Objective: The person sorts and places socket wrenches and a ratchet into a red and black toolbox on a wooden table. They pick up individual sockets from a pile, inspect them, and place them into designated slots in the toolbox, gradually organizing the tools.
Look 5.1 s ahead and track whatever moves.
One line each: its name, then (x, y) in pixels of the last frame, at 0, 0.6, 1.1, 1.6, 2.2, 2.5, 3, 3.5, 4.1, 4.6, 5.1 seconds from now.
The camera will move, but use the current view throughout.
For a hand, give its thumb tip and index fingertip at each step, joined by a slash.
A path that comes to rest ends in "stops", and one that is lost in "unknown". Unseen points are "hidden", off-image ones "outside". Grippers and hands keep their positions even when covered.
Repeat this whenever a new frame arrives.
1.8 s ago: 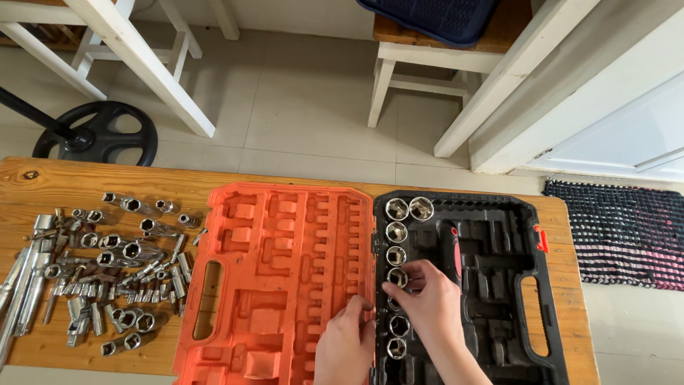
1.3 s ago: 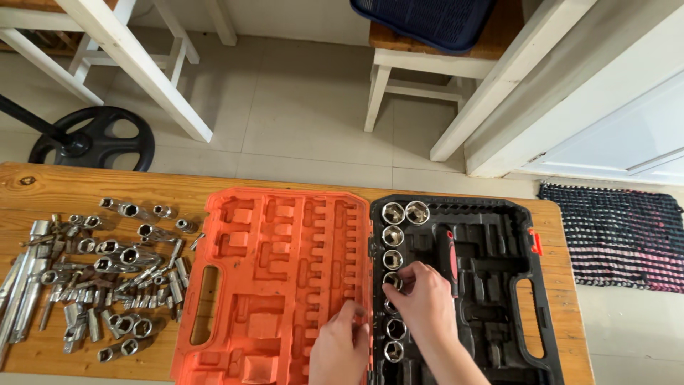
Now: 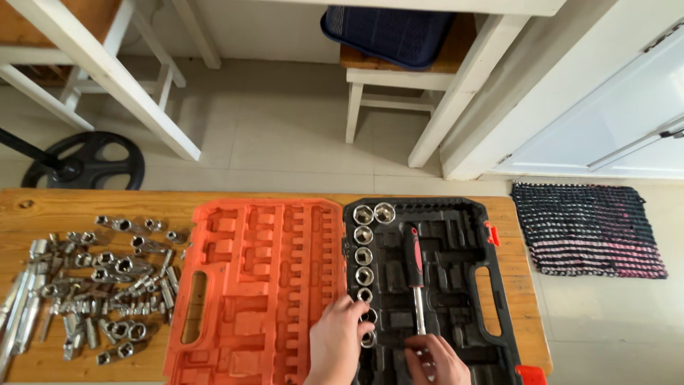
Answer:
left hand: (370, 327)/(366, 310) (358, 328)/(350, 306) (360, 329)/(354, 315) (366, 334)/(362, 318) (255, 354)/(252, 362) (191, 345)/(186, 356) (125, 342)/(109, 310) (120, 309)/(110, 260) (136, 302)/(138, 263) (135, 300)/(138, 262) (145, 305)/(149, 262)
right hand: (407, 351)/(409, 340) (415, 358)/(416, 348) (412, 355)/(412, 344) (407, 355)/(409, 346) (390, 333)/(394, 325) (363, 318)/(365, 313) (222, 302)/(225, 291) (148, 287)/(148, 268) (146, 296)/(147, 273) (141, 296)/(143, 279) (135, 294)/(151, 260)

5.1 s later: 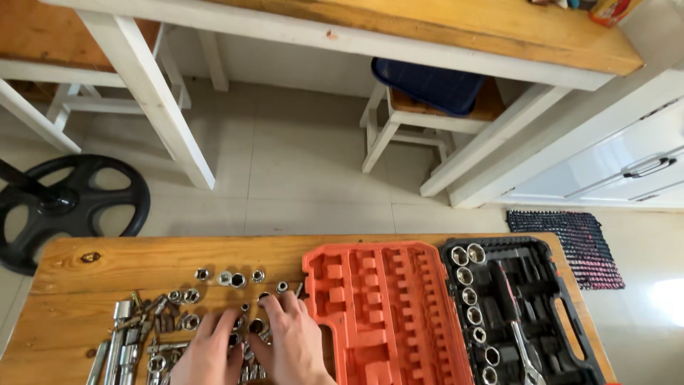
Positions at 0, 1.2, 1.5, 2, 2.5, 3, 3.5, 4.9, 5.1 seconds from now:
large deep chrome socket: (258, 327) (273, 332) (285, 334) (270, 354) outside (427, 349) (479, 361) (442, 352) (447, 349)
slim deep chrome socket: hidden (238, 336) (235, 337) (242, 346) outside (348, 363) (417, 374) outside outside
left hand: (240, 348)/(240, 300) (232, 338)/(235, 309) (227, 340)/(227, 313) (227, 365)/(235, 329) outside/(324, 370) (338, 355)/(347, 340) (399, 364)/(416, 349) outside/(400, 384) outside
right hand: (252, 339)/(264, 300) (272, 340)/(269, 315) (279, 342)/(282, 321) (284, 364)/(288, 337) outside (444, 337)/(430, 316) (496, 347)/(470, 321) (466, 349)/(448, 347) (469, 358)/(452, 348)

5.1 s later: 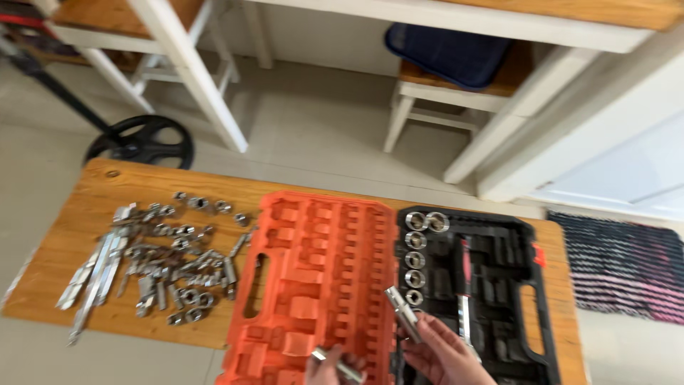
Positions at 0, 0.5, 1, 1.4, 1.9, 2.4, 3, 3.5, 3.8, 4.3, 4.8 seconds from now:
large deep chrome socket: (404, 314) (524, 351) outside outside (458, 383) (456, 377) (453, 377) outside (459, 377) (456, 378) outside
slim deep chrome socket: (339, 366) (355, 344) (376, 342) (381, 347) (408, 360) (385, 354) (376, 365) (407, 370) (408, 370) (404, 358) (404, 356)
left hand: (340, 346)/(335, 344) (361, 329)/(353, 326) (390, 352)/(377, 330) (394, 358)/(382, 334) (419, 372)/(414, 345) (392, 339)/(387, 336) (383, 345)/(383, 344) (434, 369)/(424, 369) (431, 357)/(434, 375) (429, 344)/(429, 377) (437, 348)/(422, 376)
right hand: (426, 329)/(415, 319) (520, 375)/(513, 350) outside/(507, 383) outside/(463, 382) outside/(452, 370) (464, 376)/(450, 366) (460, 384)/(451, 362) outside/(461, 371) outside/(455, 356) outside/(458, 362) outside

